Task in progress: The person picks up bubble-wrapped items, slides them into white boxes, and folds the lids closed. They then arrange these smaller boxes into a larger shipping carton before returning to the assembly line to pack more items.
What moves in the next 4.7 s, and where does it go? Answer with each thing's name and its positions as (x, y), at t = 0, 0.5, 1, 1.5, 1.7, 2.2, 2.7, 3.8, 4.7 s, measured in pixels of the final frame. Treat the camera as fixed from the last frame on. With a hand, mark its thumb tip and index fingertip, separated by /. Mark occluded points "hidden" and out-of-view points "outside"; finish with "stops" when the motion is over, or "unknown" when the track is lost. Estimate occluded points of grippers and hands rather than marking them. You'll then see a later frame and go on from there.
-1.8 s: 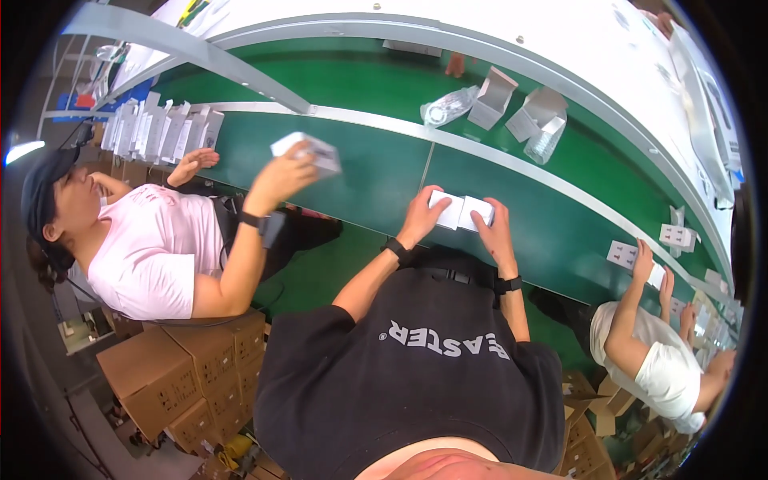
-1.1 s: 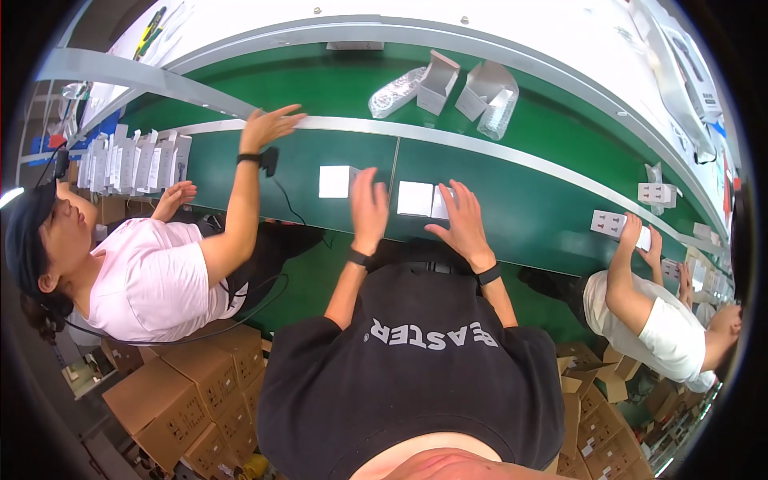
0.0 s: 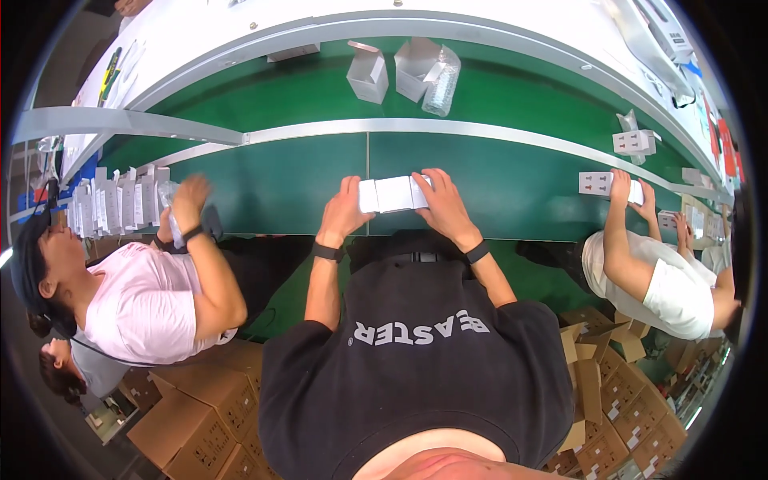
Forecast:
small white box: (368, 196) (381, 199) (395, 198) (412, 194) (419, 193) (433, 196) (448, 191) (479, 182) (532, 184)
small white box: (395, 193) (404, 195) (419, 195) (439, 194) (443, 190) (457, 194) (472, 188) (503, 177) (555, 180)
small white box: (420, 191) (429, 193) (442, 193) (464, 190) (468, 187) (481, 192) (495, 190) (522, 180) (570, 186)
left hand: (370, 215)/(355, 178) (388, 221)/(385, 176) (401, 217)/(399, 178) unknown
right hand: (420, 211)/(415, 175) (422, 214)/(420, 172) (433, 213)/(432, 177) (457, 211)/(460, 168) (462, 208)/(461, 169) (473, 214)/(472, 176) (479, 216)/(485, 171) (504, 208)/(508, 171) (526, 216)/(530, 171)

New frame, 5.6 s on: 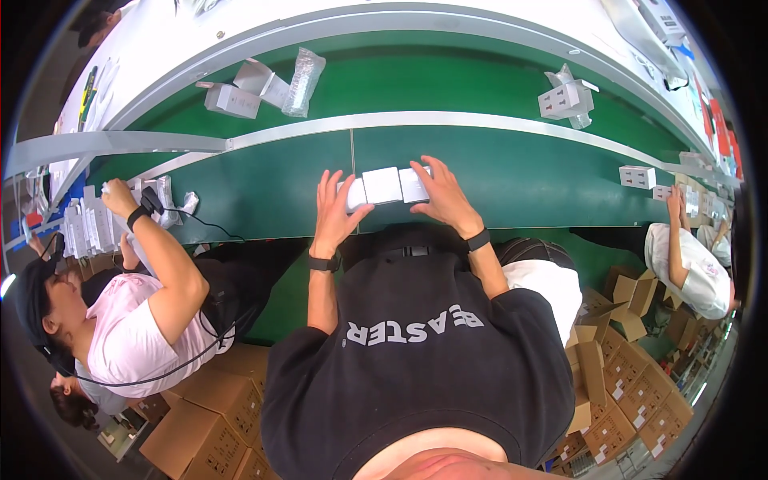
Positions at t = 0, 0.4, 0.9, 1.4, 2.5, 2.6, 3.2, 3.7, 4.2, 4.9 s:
small white box: (355, 193) (355, 193) (355, 193) (355, 193) (355, 193) (355, 193) (444, 189) (453, 187) (458, 192) (458, 192)
small white box: (382, 185) (382, 185) (382, 185) (382, 185) (382, 185) (382, 185) (468, 185) (474, 184) (492, 183) (492, 183)
small white box: (413, 184) (413, 184) (413, 184) (413, 184) (413, 184) (413, 184) (490, 183) (494, 181) (523, 180) (523, 180)
bubble-wrapped item: (574, 106) (574, 106) (574, 106) (574, 106) (574, 106) (574, 106) (574, 106) (574, 106) (579, 100) (632, 136)
left hand: (368, 207)/(351, 175) (374, 202)/(360, 178) (385, 203)/(369, 173) (394, 202)/(382, 166) (428, 208)/(415, 168) (429, 208)/(416, 168) (442, 203)/(438, 160) (458, 202)/(454, 167) (474, 203)/(470, 161) (523, 223)/(518, 197)
right hand: (416, 210)/(414, 164) (424, 207)/(423, 163) (437, 204)/(436, 161) (449, 197)/(448, 157) (475, 201)/(477, 158) (476, 201)/(478, 158) (482, 197)/(480, 157) (486, 202)/(488, 162) (587, 115)/(581, 113) (633, 126)/(633, 132)

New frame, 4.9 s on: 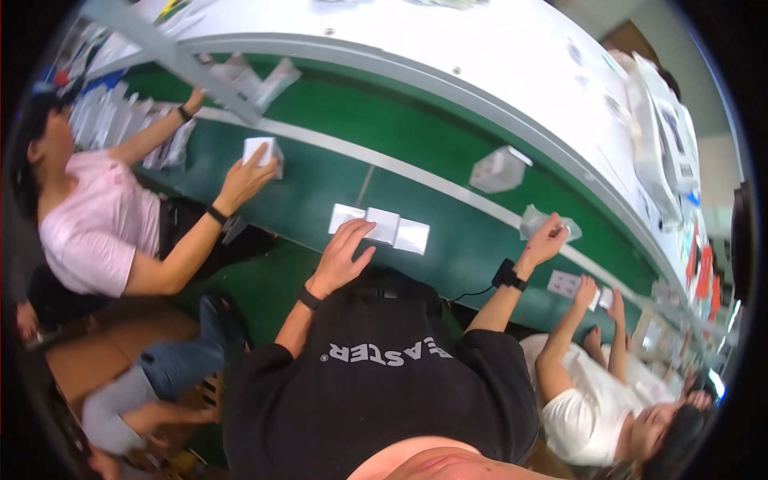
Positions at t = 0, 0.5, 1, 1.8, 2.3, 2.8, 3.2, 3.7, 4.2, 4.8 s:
bubble-wrapped item: (548, 226) (459, 265) (407, 268) (394, 266) (376, 269) (400, 260) (412, 262) (432, 280) (501, 214) (514, 195)
left hand: (374, 252)/(373, 224) (430, 295)/(446, 254) (405, 278)/(422, 238) (355, 259)/(408, 265) (369, 278)/(411, 260) (398, 294)/(417, 254) (399, 289)/(411, 246) (407, 284)/(416, 247) (324, 213)/(309, 194) (334, 242)/(321, 208)
right hand: (550, 214)/(548, 220) (452, 285)/(464, 278) (412, 293)/(426, 284) (404, 287)/(416, 282) (379, 286)/(397, 271) (371, 287)/(387, 281) (423, 260)/(447, 254) (451, 277)/(450, 273) (507, 221)/(512, 219) (522, 208)/(529, 208)

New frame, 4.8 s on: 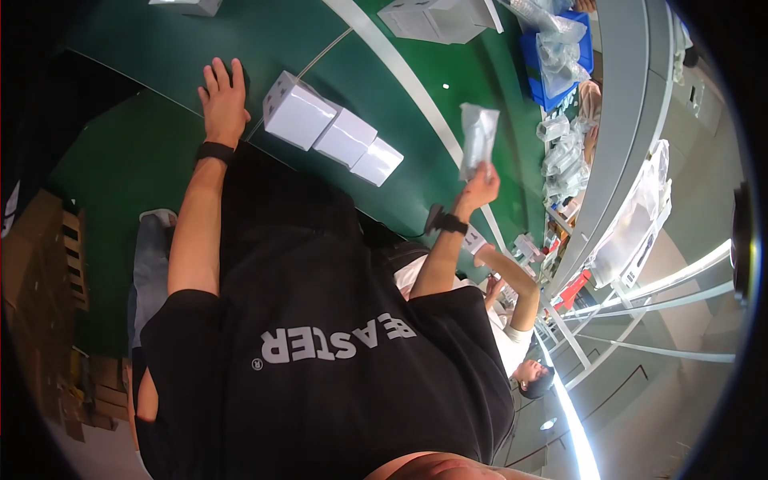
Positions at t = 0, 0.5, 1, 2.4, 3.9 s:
small white box: (298, 112) (298, 112) (298, 112) (298, 112) (334, 122)
small white box: (344, 137) (344, 137) (344, 137) (344, 137) (362, 143)
small white box: (377, 161) (377, 161) (377, 161) (361, 143) (372, 154)
bubble-wrapped item: (478, 139) (547, 10) outside hidden hidden
small white box: (187, 6) (187, 6) (187, 6) (221, 15) (336, 134)
left hand: (238, 111)/(237, 58) (233, 116)/(232, 61) (236, 121)/(232, 64) outside (297, 131)/(343, 96)
right hand: (483, 162)/(487, 163) (563, 30)/(565, 33) outside/(543, 7) (333, 156)/(377, 119) (349, 167)/(389, 140)

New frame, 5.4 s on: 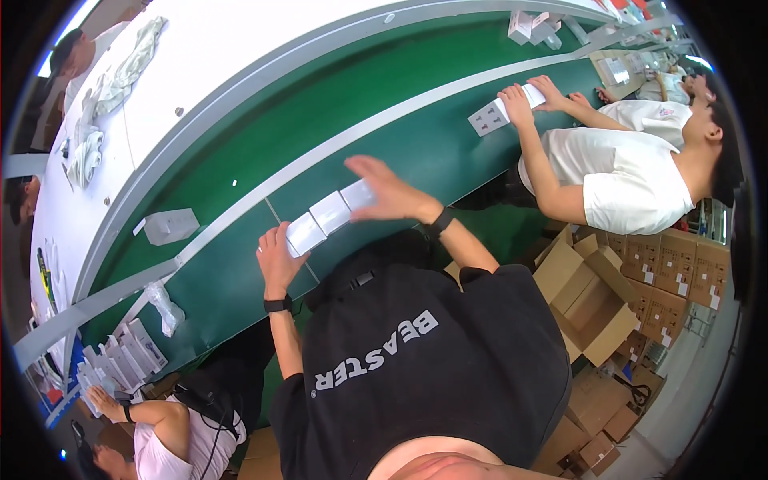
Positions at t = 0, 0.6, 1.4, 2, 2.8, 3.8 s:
small white box: (305, 233) (305, 233) (305, 233) (308, 230) (309, 220) (487, 316)
small white box: (330, 212) (330, 212) (330, 212) (330, 212) (341, 217) (474, 329)
small white box: (358, 196) (358, 196) (358, 196) (358, 196) (376, 219) (466, 346)
small white box: (289, 245) (291, 247) (293, 244) (294, 243) (287, 227) (495, 306)
small white box: (486, 120) (478, 122) (460, 126) (391, 178) (403, 228) (462, 358)
right hand: (364, 205)/(354, 160) (490, 111)/(490, 101) (474, 128)/(465, 105) (404, 192)/(378, 160) (391, 246)/(394, 208) (453, 349)/(467, 353)

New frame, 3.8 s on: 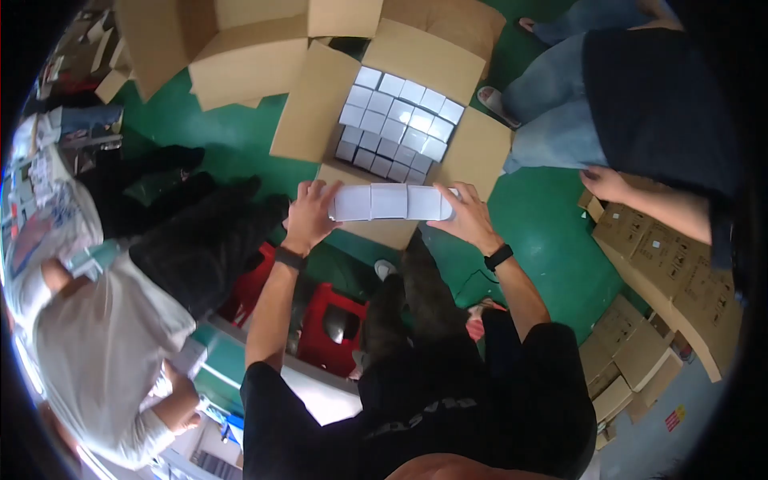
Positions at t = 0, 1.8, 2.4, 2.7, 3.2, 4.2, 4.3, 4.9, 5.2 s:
small white box: (353, 202) (369, 141) hidden hidden hidden hidden hidden hidden hidden
small white box: (389, 200) (389, 150) hidden hidden hidden hidden hidden hidden hidden
small white box: (422, 202) (411, 158) hidden hidden hidden hidden hidden hidden hidden
small white box: (330, 204) (349, 133) hidden hidden hidden hidden hidden hidden hidden
small white box: (445, 204) (429, 167) hidden hidden hidden hidden hidden hidden hidden
small white box: hidden hidden outside outside outside (413, 457) (412, 457) (365, 470) outside
left hand: (336, 223)/(341, 184) (352, 379)/(353, 385) (389, 374)/(390, 373) (390, 372)/(399, 377) (386, 374)/(397, 381) (417, 419)/(418, 423) (416, 418)/(416, 423) (391, 444)/(390, 436) (352, 433)/(353, 424)
right hand: (436, 223)/(437, 186) (471, 188)/(469, 181) (325, 331)/(324, 328) (315, 354)/(315, 354) (313, 352)/(311, 345) (331, 357)/(317, 354) (331, 357)/(316, 353) (330, 357)/(315, 352) (331, 407)/(323, 404)

